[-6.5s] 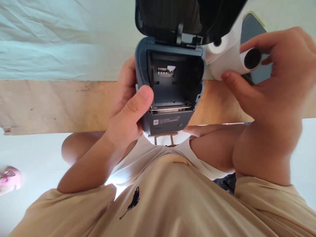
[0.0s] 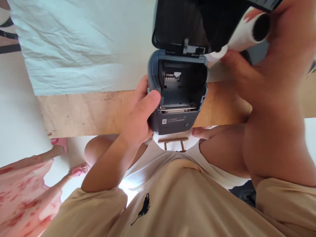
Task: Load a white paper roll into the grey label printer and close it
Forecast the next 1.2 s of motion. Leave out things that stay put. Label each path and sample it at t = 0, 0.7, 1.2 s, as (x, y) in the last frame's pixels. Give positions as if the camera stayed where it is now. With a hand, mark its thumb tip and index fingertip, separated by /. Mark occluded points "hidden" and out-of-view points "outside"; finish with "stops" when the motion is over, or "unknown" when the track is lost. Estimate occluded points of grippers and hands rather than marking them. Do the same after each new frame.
white paper roll with wide black core: (249, 32) (237, 39) (228, 44)
white paper roll with narrow core: (216, 55) (218, 75) (219, 90)
right hand: (226, 60)/(241, 18) (220, 77)/(241, 29) (208, 101)/(211, 85)

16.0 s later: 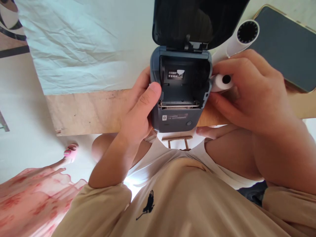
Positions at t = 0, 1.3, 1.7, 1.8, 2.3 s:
white paper roll with narrow core: (222, 82) (180, 99) (182, 117) (183, 120) (178, 118)
left hand: (156, 75)/(173, 71) (177, 113)/(174, 72) (179, 113)/(168, 68) (183, 115)/(167, 68) (175, 89)/(171, 72)

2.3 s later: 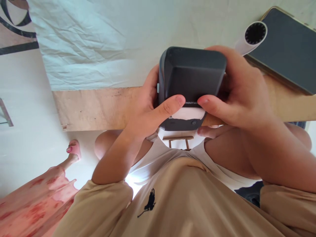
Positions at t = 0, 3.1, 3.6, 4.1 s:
white paper roll with narrow core: (188, 114) (285, 53) (233, 71) (234, 72)
left hand: (184, 87)/(179, 70) (170, 75)/(180, 68) (171, 76)/(182, 74) (168, 79)/(183, 69)
right hand: (197, 101)/(200, 60) (241, 82)/(248, 49) (223, 86)/(230, 57) (272, 59)/(269, 10)

